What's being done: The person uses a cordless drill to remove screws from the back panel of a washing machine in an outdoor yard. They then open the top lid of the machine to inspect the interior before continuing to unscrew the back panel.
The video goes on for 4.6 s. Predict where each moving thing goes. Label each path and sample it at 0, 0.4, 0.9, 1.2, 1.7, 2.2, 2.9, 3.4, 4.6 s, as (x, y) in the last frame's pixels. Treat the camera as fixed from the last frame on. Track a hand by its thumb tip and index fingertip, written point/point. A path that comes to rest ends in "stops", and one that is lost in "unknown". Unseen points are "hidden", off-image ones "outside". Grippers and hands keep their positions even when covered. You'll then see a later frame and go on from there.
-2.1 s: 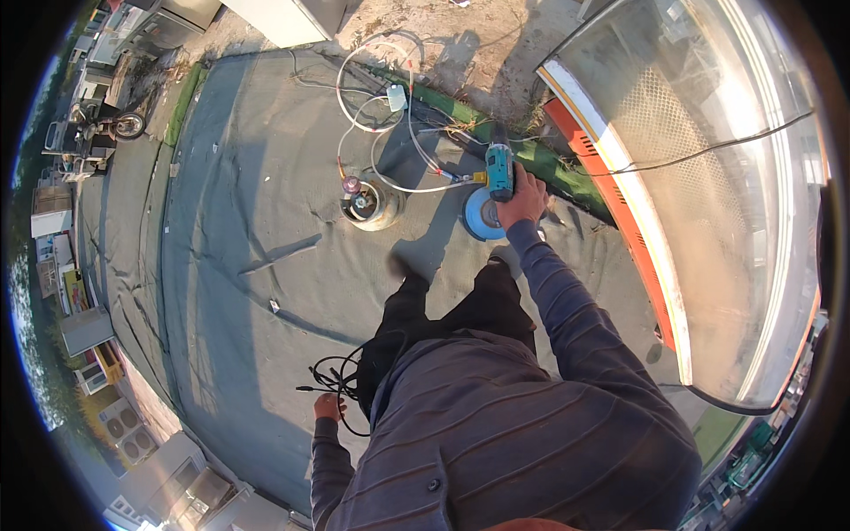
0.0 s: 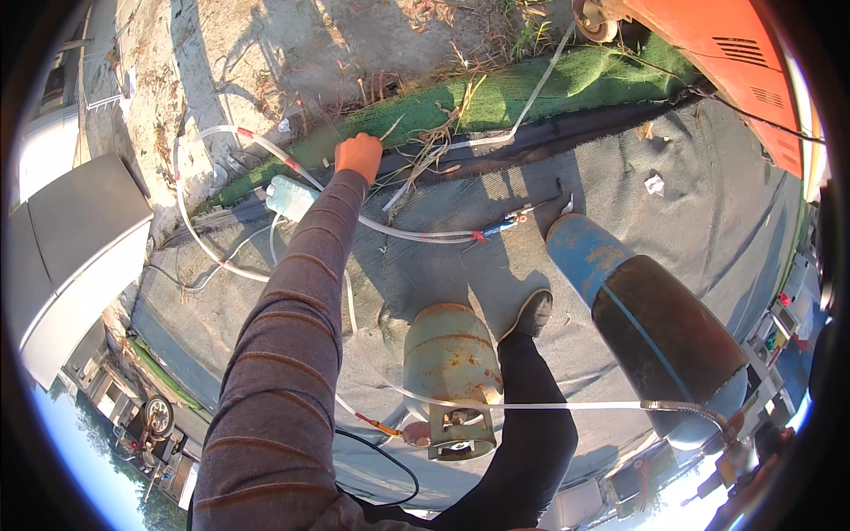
teal cordless drill: hidden (782, 416) (770, 405) (772, 414) (682, 450) (645, 458) (724, 470) (733, 474) (706, 486)
metal screwdriver bit: (390, 130) (405, 200) (543, 369) (647, 508) hidden hidden (757, 462) (761, 454) (722, 476)
left hand: (370, 154)/(369, 151) (417, 224)/(404, 222) (487, 397)/(474, 395) (647, 510)/(642, 506) unknown

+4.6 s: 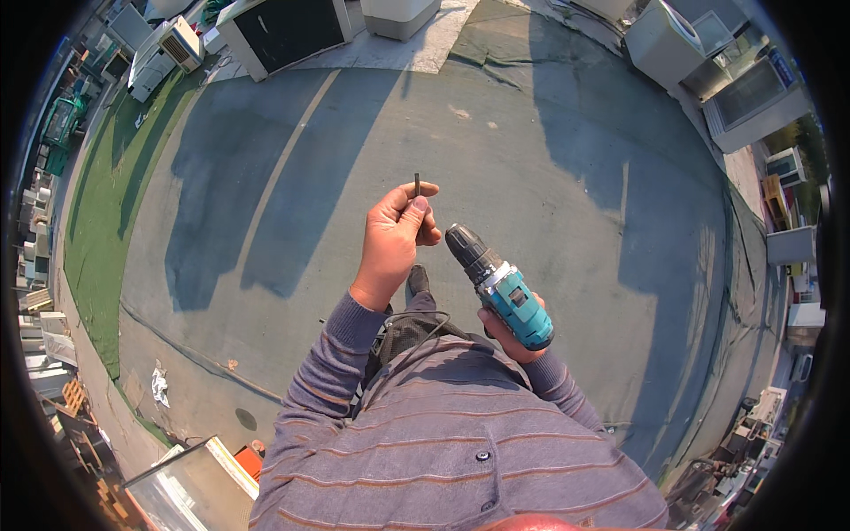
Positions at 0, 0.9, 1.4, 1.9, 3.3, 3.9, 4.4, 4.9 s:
teal cordless drill: (506, 295) (544, 78) (551, 19) outside outside outside outside outside
metal screwdriver bit: (417, 191) (489, 17) outside outside outside outside outside outside
left hand: (422, 199)/(435, 191) (491, 33)/(507, 29) outside outside outside outside outside outside
right hand: (481, 314)/(485, 305) (536, 91)/(530, 83) (550, 27)/(537, 23) outside outside outside outside outside

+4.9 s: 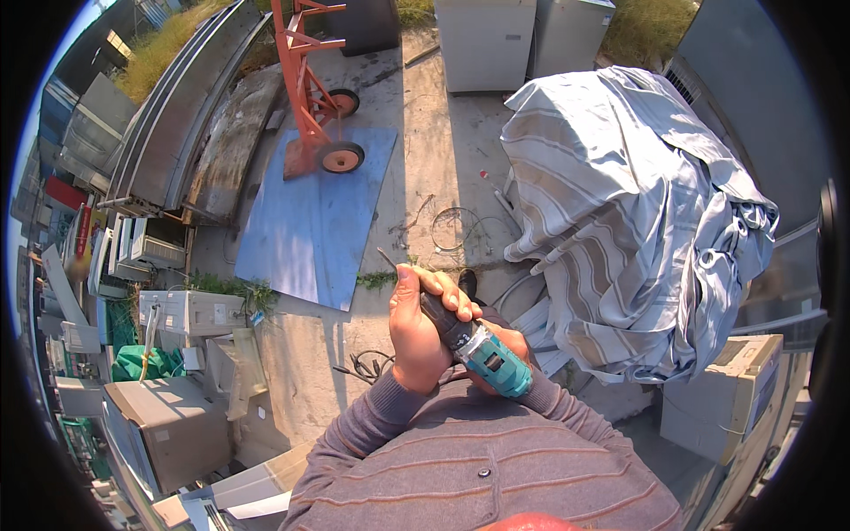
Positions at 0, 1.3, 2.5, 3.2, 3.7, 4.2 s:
teal cordless drill: (483, 352) outside outside outside outside outside
metal screwdriver bit: (386, 259) outside outside outside outside outside
left hand: (396, 267)/(432, 291) outside outside outside outside outside
right hand: (462, 363)/(462, 332) (419, 13)/(418, 6) outside outside outside outside

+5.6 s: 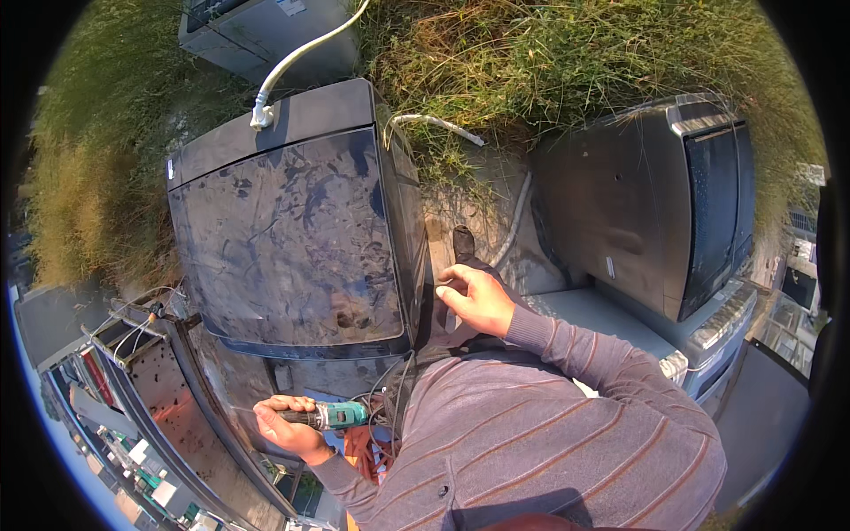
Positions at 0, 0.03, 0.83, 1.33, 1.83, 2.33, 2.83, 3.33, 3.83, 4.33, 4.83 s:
teal cordless drill: (332, 416) (335, 419) (438, 345) (439, 275) (444, 262) (443, 304) (463, 434) (460, 441) (434, 439) (446, 435) (456, 434)
metal screwdriver bit: (243, 409) (244, 414) (323, 349) (327, 281) (327, 281) (327, 420) (413, 494) (421, 487) (386, 480) (400, 472) (410, 472)
dark glass washing machine lid: (286, 242) (286, 242) (286, 242) (286, 242) (286, 242) (286, 242) (285, 245) (268, 263) (246, 215) (241, 190) (244, 185)
left hand: (250, 411)/(278, 410) (257, 413)/(285, 412) (337, 341)/(375, 356) (337, 270)/(381, 289) (342, 268)/(384, 280) (340, 402)/(393, 371) (416, 486)/(434, 459) (423, 480)/(437, 460) (388, 473)/(407, 455) (402, 468)/(421, 445) (412, 468)/(430, 446)
right hand: (437, 297)/(440, 285) (443, 287)/(447, 275) (448, 219)/(437, 228) (452, 172)/(439, 186) (450, 166)/(442, 182) (464, 209)/(450, 215) (415, 322)/(406, 326) (407, 329)/(390, 341) (367, 351)/(338, 317) (333, 327)/(313, 299) (323, 329)/(302, 300)

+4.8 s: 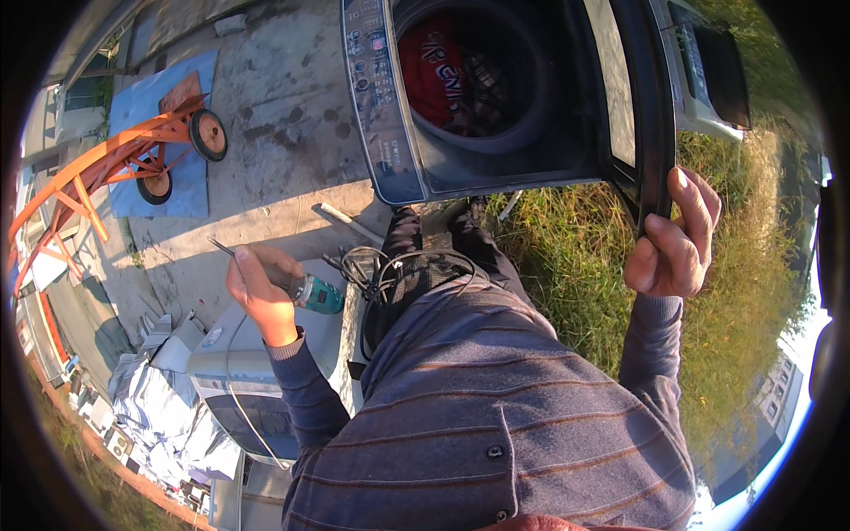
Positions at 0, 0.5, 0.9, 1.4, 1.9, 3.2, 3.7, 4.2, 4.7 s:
dark glass washing machine lid: (637, 100) (631, 100) (629, 99) (627, 98) (626, 98) (622, 96) (615, 93) stops
right hand: (643, 233)/(654, 213) (641, 228)/(650, 208) (639, 228)/(648, 210) (637, 226)/(645, 211) (635, 225)/(644, 210) (631, 225)/(641, 210) (622, 223)/(629, 206) stops

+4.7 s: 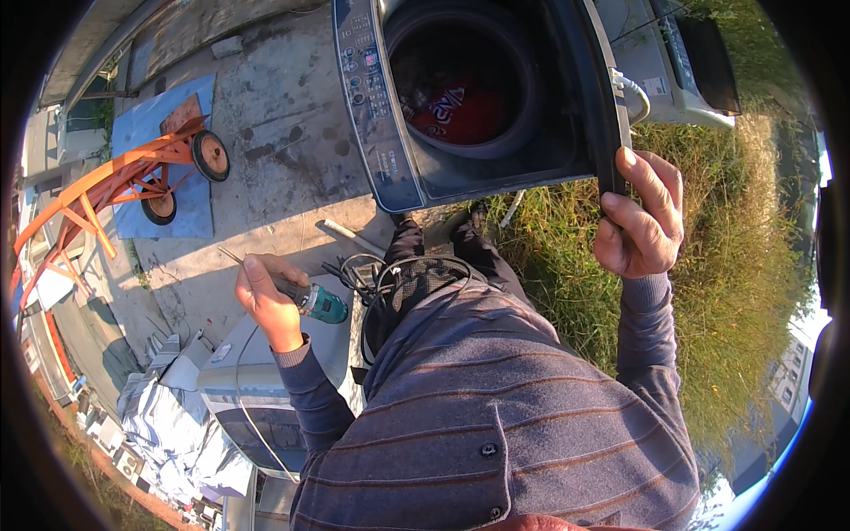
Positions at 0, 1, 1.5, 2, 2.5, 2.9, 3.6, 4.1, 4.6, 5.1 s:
teal cordless drill: (316, 303) (317, 304) (434, 285) (647, 247) (650, 253) (658, 253) (667, 254) (673, 257) (660, 261) (659, 268)
metal screwdriver bit: (231, 256) (220, 258) (327, 203) (708, 142) (708, 153) (703, 164) (705, 168) (700, 173) (685, 171) (696, 177)
dark glass washing machine lid: (595, 93) (482, 82) (519, 70) stops
left hand: (247, 256)/(276, 269) (235, 262)/(267, 273) (346, 219)/(379, 246) (699, 150)/(688, 186) (701, 159)/(689, 192) (697, 169)/(688, 198) (697, 177)/(689, 205) (694, 184)/(684, 212) (679, 180)/(672, 212) (687, 187)/(681, 219)
right hand: (604, 208)/(608, 191) (421, 219)/(421, 205) (462, 252)/(459, 230) (600, 255)/(617, 217) (607, 256)/(614, 226) (608, 254)/(610, 230) (610, 255)/(613, 232) (607, 258)/(609, 238) (595, 261)/(597, 239) (607, 263)/(617, 234)

